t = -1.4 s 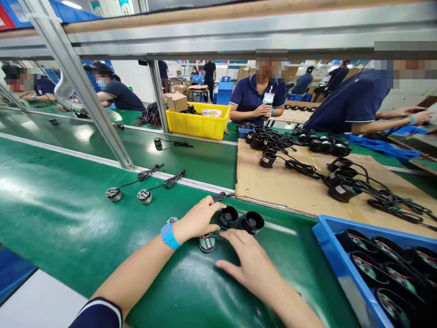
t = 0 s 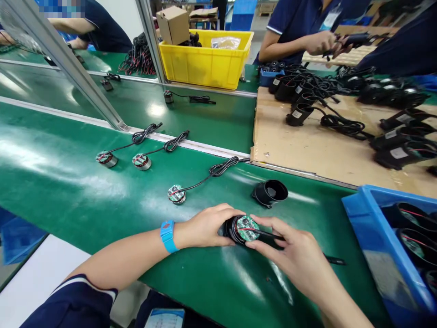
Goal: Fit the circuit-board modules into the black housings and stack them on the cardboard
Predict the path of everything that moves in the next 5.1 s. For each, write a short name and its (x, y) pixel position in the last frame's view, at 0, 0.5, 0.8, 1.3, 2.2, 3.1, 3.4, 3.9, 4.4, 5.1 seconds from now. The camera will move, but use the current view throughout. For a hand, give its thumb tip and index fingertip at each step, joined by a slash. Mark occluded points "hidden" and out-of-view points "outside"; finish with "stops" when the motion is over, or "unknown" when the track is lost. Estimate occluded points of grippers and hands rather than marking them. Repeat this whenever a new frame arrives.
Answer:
black round housing: (231, 229) (231, 227) (231, 225) (237, 223) (240, 222) (244, 236) (252, 241) (298, 132) (301, 124) (301, 124)
circuit-board module with cable: (247, 229) (247, 229) (239, 224) (237, 226) (240, 222) (247, 233) (256, 242) (301, 129) (305, 120) (305, 120)
circuit-board module with cable: (169, 97) (169, 97) (169, 97) (169, 97) (169, 97) (169, 97) (169, 97) (169, 97) (225, 98) (245, 102)
left hand: (236, 248)/(249, 217) (242, 241)/(248, 212) (237, 244)/(240, 212) (234, 226)/(235, 200) (242, 231)/(240, 203) (245, 255)/(244, 219) (252, 268)/(250, 221) (239, 199)/(236, 156) (228, 102)/(224, 96) (245, 122)/(245, 103)
right hand: (251, 240)/(248, 220) (252, 238)/(250, 212) (248, 235)/(242, 211) (278, 228)/(271, 225) (283, 235)/(278, 228) (270, 255)/(271, 227) (257, 259)/(263, 226) (297, 123)/(313, 124) (294, 154)/(292, 158) (279, 153)/(292, 139)

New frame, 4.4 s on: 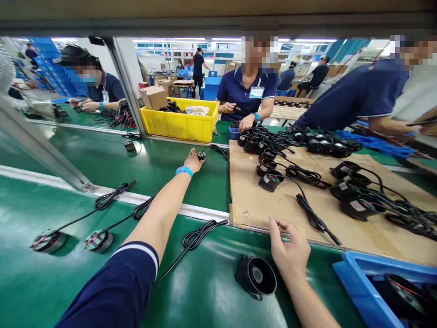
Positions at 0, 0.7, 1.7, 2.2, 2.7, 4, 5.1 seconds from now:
black round housing: (257, 277) (257, 277) (257, 277) (259, 281) outside outside (244, 317)
circuit-board module with cable: (201, 156) (214, 178) hidden hidden hidden outside outside
left hand: (205, 157)/(201, 152) (219, 190)/(216, 171) unknown
right hand: (272, 221)/(272, 221) (257, 230)/(266, 213) unknown

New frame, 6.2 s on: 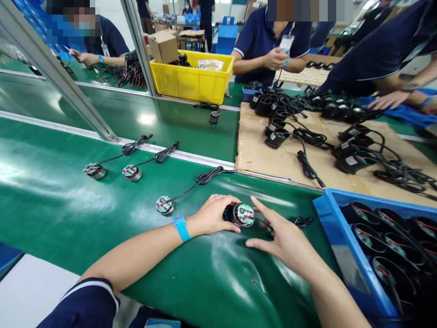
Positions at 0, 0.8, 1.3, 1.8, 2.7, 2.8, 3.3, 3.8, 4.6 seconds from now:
black round housing: (234, 214) (231, 224) hidden hidden (236, 211) (239, 215) (232, 210) (269, 159) (272, 151)
circuit-board module with cable: (244, 215) (233, 221) hidden hidden (237, 207) (240, 213) (232, 208) (271, 155) (275, 149)
circuit-board module with cable: (214, 117) (214, 117) (232, 115) (189, 145) (167, 174) stops
left hand: (244, 238)/(243, 206) (222, 148)/(220, 135) (237, 121)/(234, 115) (189, 149)/(195, 138) (246, 298)/(264, 288) (243, 301)/(267, 294) (242, 307)/(264, 284) (266, 174)/(276, 185) (307, 244)/(292, 208)
right hand: (251, 238)/(255, 201) (249, 218)/(243, 225) unknown

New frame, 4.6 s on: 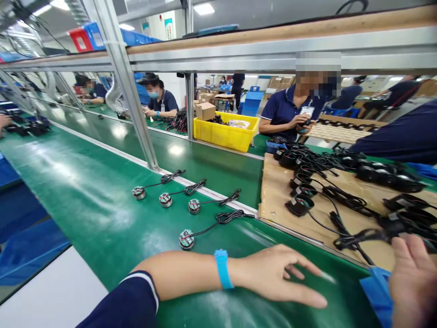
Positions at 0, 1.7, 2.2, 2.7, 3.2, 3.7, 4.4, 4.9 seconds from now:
circuit-board module with cable: (186, 240) (186, 240) (186, 240) (187, 240) (190, 244) (193, 250) stops
left hand: (341, 319)/(325, 275) outside outside (185, 251)/(194, 229) (190, 256)/(195, 235) (191, 265)/(197, 238) (189, 254)/(194, 238) (188, 261)/(191, 241)

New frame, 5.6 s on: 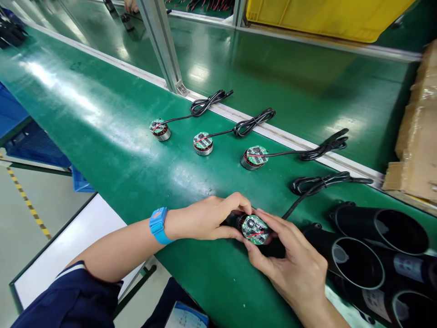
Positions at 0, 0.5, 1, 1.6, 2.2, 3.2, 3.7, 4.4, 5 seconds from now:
circuit-board module with cable: (255, 229) (344, 300) outside outside outside hidden outside hidden outside
black round housing: (347, 258) (347, 258) (321, 296) (299, 303) outside hidden outside hidden outside
left hand: (245, 240)/(252, 215) (300, 278)/(291, 205) outside/(332, 279) outside/(333, 293) outside/(328, 322) unknown

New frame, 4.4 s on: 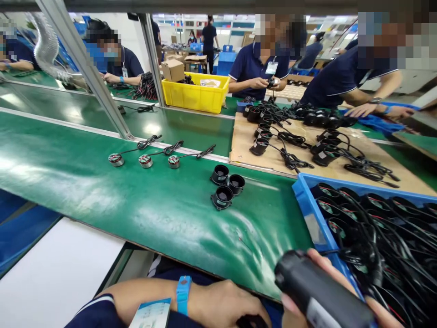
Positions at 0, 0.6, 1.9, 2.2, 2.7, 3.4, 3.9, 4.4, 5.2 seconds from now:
circuit-board module with cable: (174, 161) (174, 161) (174, 161) (174, 161) (174, 161) (174, 161) (174, 161) (176, 186) (200, 226)
circuit-board module with cable: (355, 317) (233, 242) (259, 207) (274, 206) (259, 155) (252, 148) stops
black round housing: (320, 293) (232, 244) (257, 208) (268, 204) (258, 159) (250, 152) stops
left hand: outside outside (245, 282)/(247, 279) (249, 281)/(246, 276) (260, 207)/(258, 201) (269, 214)/(272, 191) (183, 168)/(172, 155) (181, 193)/(177, 179) (203, 240)/(203, 210)
right hand: (255, 266)/(275, 244) (227, 251)/(235, 229) (248, 216)/(265, 200) (254, 211)/(274, 197) (249, 162)/(264, 153) (353, 156)/(321, 147) (246, 168)/(247, 169) (179, 196)/(181, 170) (208, 240)/(208, 219)

